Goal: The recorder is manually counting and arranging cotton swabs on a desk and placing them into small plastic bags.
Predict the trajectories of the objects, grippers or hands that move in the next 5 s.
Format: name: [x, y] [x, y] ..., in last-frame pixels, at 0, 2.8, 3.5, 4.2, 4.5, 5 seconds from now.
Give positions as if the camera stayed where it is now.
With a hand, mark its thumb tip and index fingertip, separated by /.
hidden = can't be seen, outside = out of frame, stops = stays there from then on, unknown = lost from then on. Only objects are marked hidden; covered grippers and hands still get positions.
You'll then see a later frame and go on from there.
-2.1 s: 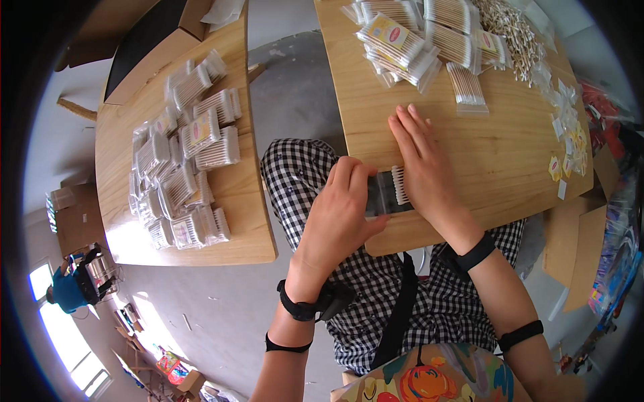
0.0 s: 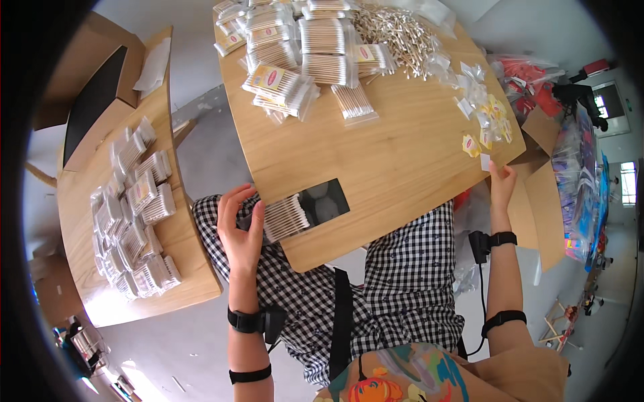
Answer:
yellow paper label: [486, 163] [303, 210] [288, 215] stops
left hand: [261, 203]/[251, 192] [280, 220]/[266, 204] [280, 220]/[267, 205] [280, 219]/[268, 204] [274, 211]/[268, 204] [263, 205]/[262, 199]
right hand: [489, 161]/[499, 163] [314, 201]/[326, 198] [301, 209]/[308, 208] [311, 201]/[309, 197] [307, 192]/[307, 189] [309, 190]/[307, 185]

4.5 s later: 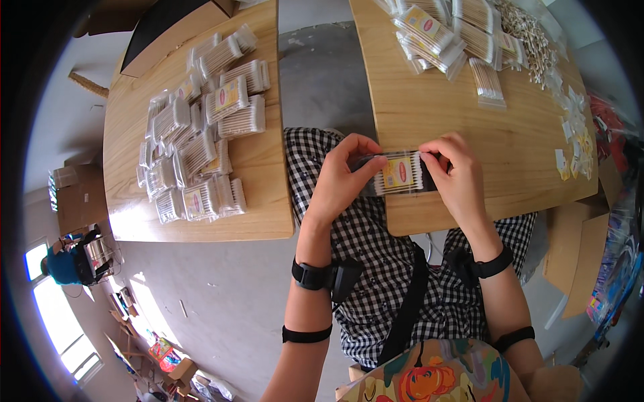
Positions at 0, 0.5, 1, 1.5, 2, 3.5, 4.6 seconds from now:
row of cotton swabs: [399, 173] [399, 172] [396, 173] [393, 173] [387, 174] [379, 176] [379, 176]
yellow paper label: [397, 172] [398, 171] [395, 174] [393, 173] [389, 173] stops
bunch of cotton swabs: hidden hidden hidden hidden hidden [530, 69] [522, 132]
left hand: [384, 162]/[378, 152] [375, 151]/[372, 145] [360, 145]/[368, 166] [362, 144]/[366, 165] [351, 162]/[330, 149] [487, 173]/[494, 159] [497, 178]/[503, 134]
right hand: [426, 154]/[427, 151] [429, 152]/[428, 147] [453, 156]/[432, 126] [483, 155]/[441, 128] [514, 163]/[496, 133] [527, 72]/[545, 67] [521, 150]/[524, 135]

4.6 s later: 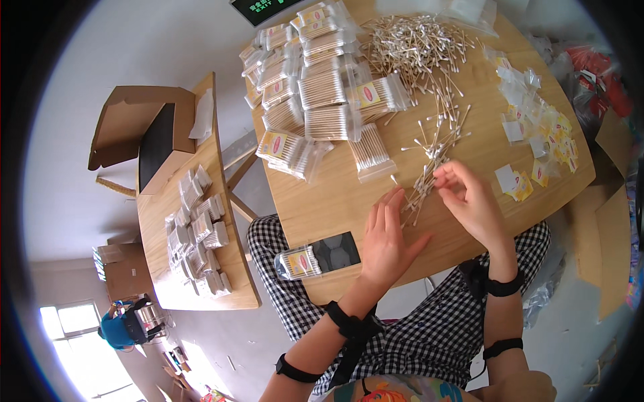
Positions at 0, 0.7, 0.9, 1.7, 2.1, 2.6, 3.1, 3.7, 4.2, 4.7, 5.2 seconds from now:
bunch of cotton swabs: [427, 179] [423, 193] [420, 196] [416, 210] [419, 204] [400, 225] [393, 228] stops
single cotton swab: hidden hidden hidden hidden hidden hidden [358, 232] [367, 237] [361, 244] [370, 265] [395, 253]
single cotton swab: hidden hidden hidden hidden hidden hidden hidden [396, 246] [398, 262] [380, 267] [402, 256]
left hand: [423, 232]/[404, 191] [403, 207]/[404, 198] [395, 211]/[395, 205] [404, 223]/[404, 192] [402, 218]/[405, 205] [383, 244]/[383, 221] [349, 247]/[354, 227] [356, 241]/[352, 236] [345, 248]/[344, 245] [360, 270]/[355, 269] [386, 263]/[383, 258]
right hand: [441, 194]/[438, 177] [438, 191]/[432, 184] [441, 191]/[436, 184] [427, 213]/[415, 190] [437, 197]/[434, 191] [444, 195]/[441, 185] [440, 213]/[439, 214] [457, 209]/[455, 210] [416, 257]/[414, 255] [390, 262]/[385, 251] [424, 253]/[428, 238]

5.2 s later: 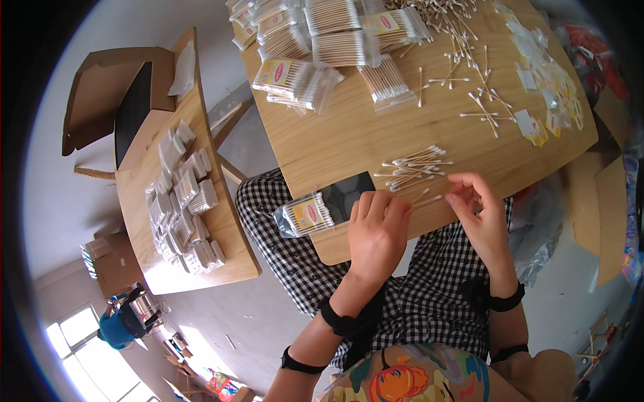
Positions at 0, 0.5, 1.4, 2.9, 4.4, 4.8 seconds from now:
bunch of cotton swabs: [415, 168] [423, 165] [406, 141] [407, 166] stops
left hand: [405, 211]/[404, 204] [445, 197]/[414, 145] [434, 166]/[390, 119] [435, 207]/[388, 149] [438, 198]/[396, 142] unknown
right hand: [447, 197]/[451, 180] [464, 164]/[464, 148] [463, 140]/[457, 129] [460, 139]/[453, 130] [429, 167]/[430, 154] [426, 167]/[427, 160]

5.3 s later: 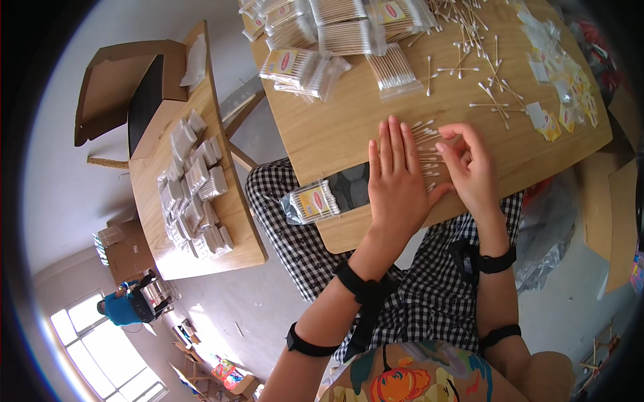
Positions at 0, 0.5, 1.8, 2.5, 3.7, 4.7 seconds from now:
bunch of cotton swabs: [420, 155] [417, 168] [417, 168] [420, 169] [416, 171] [408, 167]
left hand: [449, 185]/[402, 126] [428, 210]/[383, 145] [360, 164]/[345, 131] [374, 162]/[362, 118] [454, 203]/[406, 146] [358, 154]/[339, 121]
right hand: [442, 142]/[444, 131] [472, 129]/[467, 120] [456, 125]/[433, 103] [484, 139]/[451, 106] [488, 158]/[456, 121] [469, 133]/[435, 102]

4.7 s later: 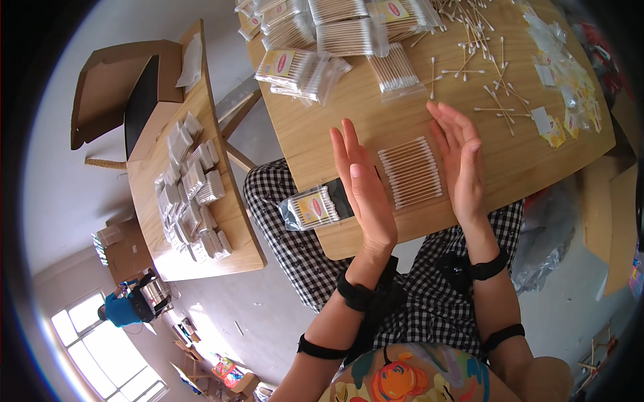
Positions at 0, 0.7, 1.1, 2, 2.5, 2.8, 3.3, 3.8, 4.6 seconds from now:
single cotton swab: hidden hidden hidden hidden [417, 163] [494, 161] hidden hidden hidden
single cotton swab: hidden hidden hidden hidden hidden hidden hidden [423, 170] [479, 168]
left hand: [357, 162]/[337, 126] [465, 242]/[461, 187] [457, 262]/[464, 210] [470, 234]/[450, 183] [469, 234]/[452, 183] [465, 232]/[440, 168] [442, 213]/[398, 146] [444, 217]/[401, 149] [447, 215]/[400, 148]
right hand: [474, 141]/[438, 106] [502, 142]/[494, 123] [477, 169]/[477, 159] [419, 170]/[420, 169] [420, 164]/[418, 159] [502, 172]/[495, 156] [564, 218]/[562, 205] [449, 175]/[446, 168] [500, 180]/[502, 175]

